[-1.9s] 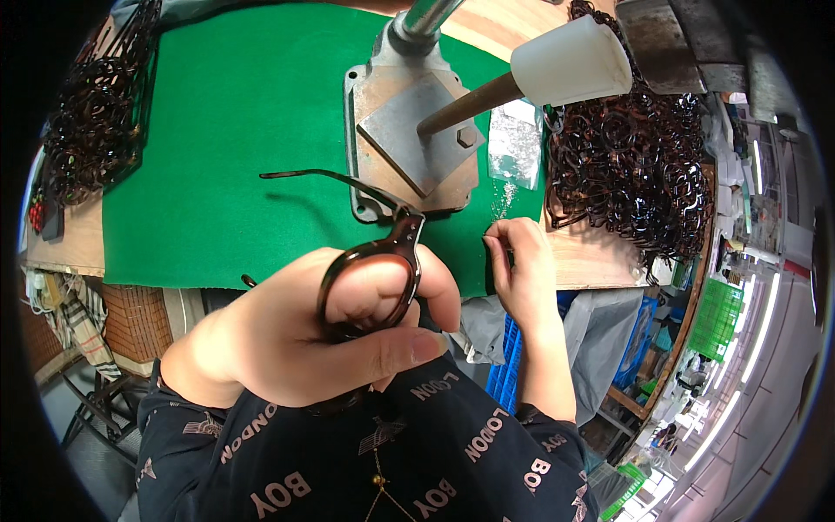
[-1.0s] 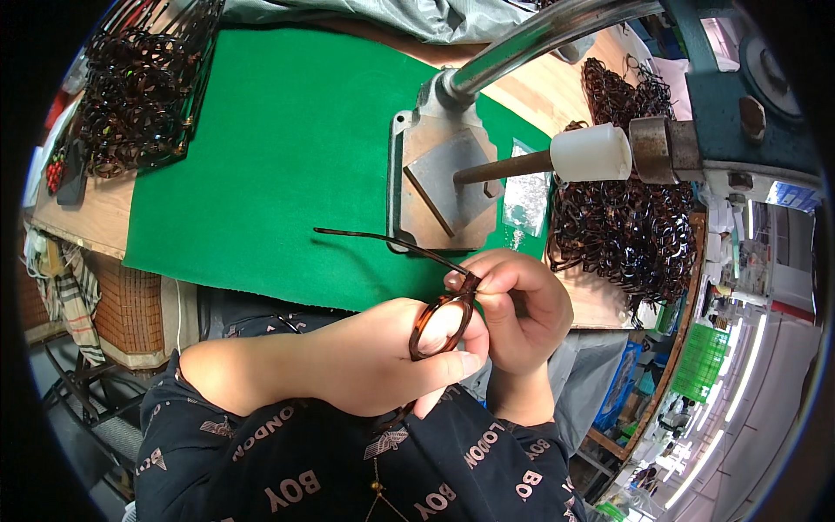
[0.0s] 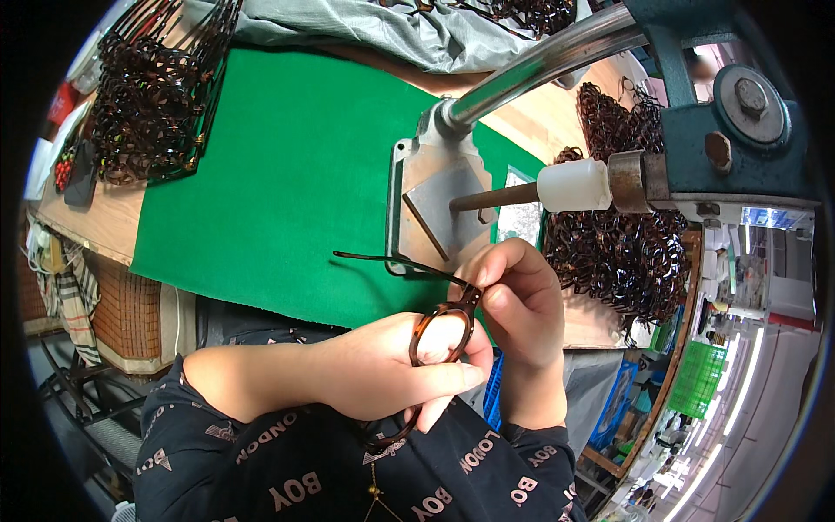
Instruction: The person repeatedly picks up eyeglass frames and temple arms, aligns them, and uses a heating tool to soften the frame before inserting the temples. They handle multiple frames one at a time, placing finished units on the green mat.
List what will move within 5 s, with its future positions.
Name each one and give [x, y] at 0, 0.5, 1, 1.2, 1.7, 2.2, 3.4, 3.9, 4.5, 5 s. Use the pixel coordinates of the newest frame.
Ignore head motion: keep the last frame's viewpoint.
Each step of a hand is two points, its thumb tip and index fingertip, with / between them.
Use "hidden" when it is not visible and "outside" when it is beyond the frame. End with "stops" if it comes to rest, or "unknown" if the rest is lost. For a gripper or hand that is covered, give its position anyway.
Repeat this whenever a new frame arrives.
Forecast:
left hand: [480, 377]/[478, 381] [480, 377]/[478, 380] [483, 371]/[477, 384] [485, 369]/[475, 380] [487, 375]/[477, 385] [489, 371]/[481, 384] [489, 372]/[489, 373] [501, 370]/[500, 372] [498, 367]/[499, 369] [493, 370]/[492, 374]
right hand: [475, 300]/[481, 277] [469, 291]/[471, 273] [471, 295]/[472, 273] [468, 291]/[468, 272] [470, 295]/[469, 274] [471, 288]/[471, 270] [475, 283]/[473, 264] [485, 291]/[491, 262] [483, 290]/[492, 269] [485, 293]/[494, 285]

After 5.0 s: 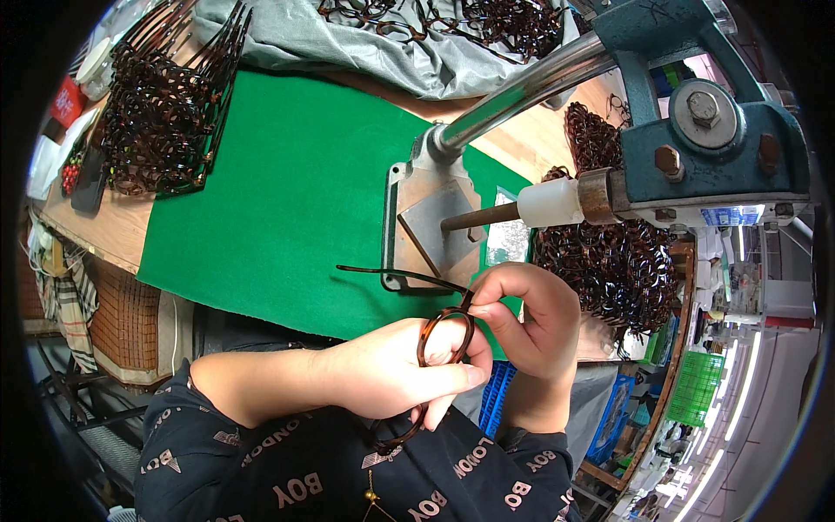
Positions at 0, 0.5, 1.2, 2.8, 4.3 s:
round tortoiseshell eyeglass frame: [441, 364] [441, 360] [452, 332] [582, 303] [285, 185]
left hand: [482, 375]/[482, 380] [485, 373]/[487, 377] [507, 344]/[502, 353] [611, 247]/[610, 301] [165, 100]/[211, 77]
right hand: [474, 304]/[481, 296] [470, 306]/[480, 299] [522, 280]/[523, 266] unknown

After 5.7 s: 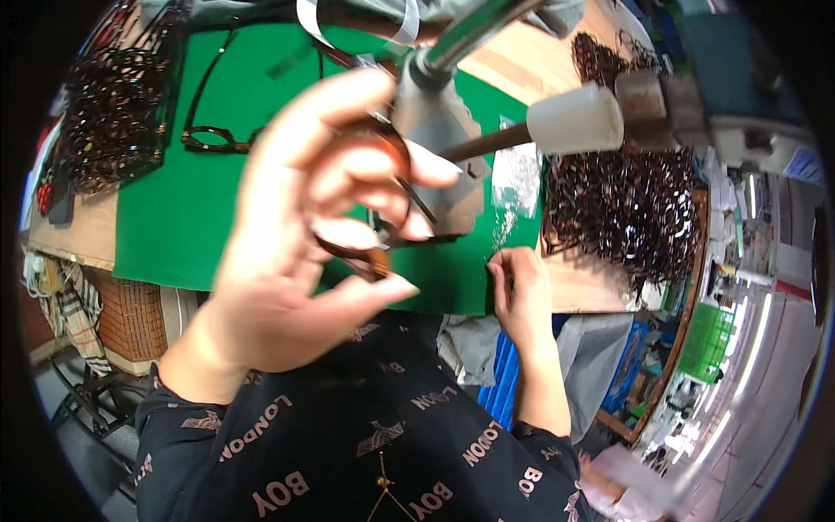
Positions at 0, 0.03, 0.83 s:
round tortoiseshell eyeglass frame: [381, 115] [400, 120] [450, 144]
left hand: [401, 280]/[365, 65] [415, 291]/[387, 77] [436, 298]/[459, 141]
right hand: [496, 266]/[499, 265] [497, 268]/[499, 266] [444, 295]/[458, 283]

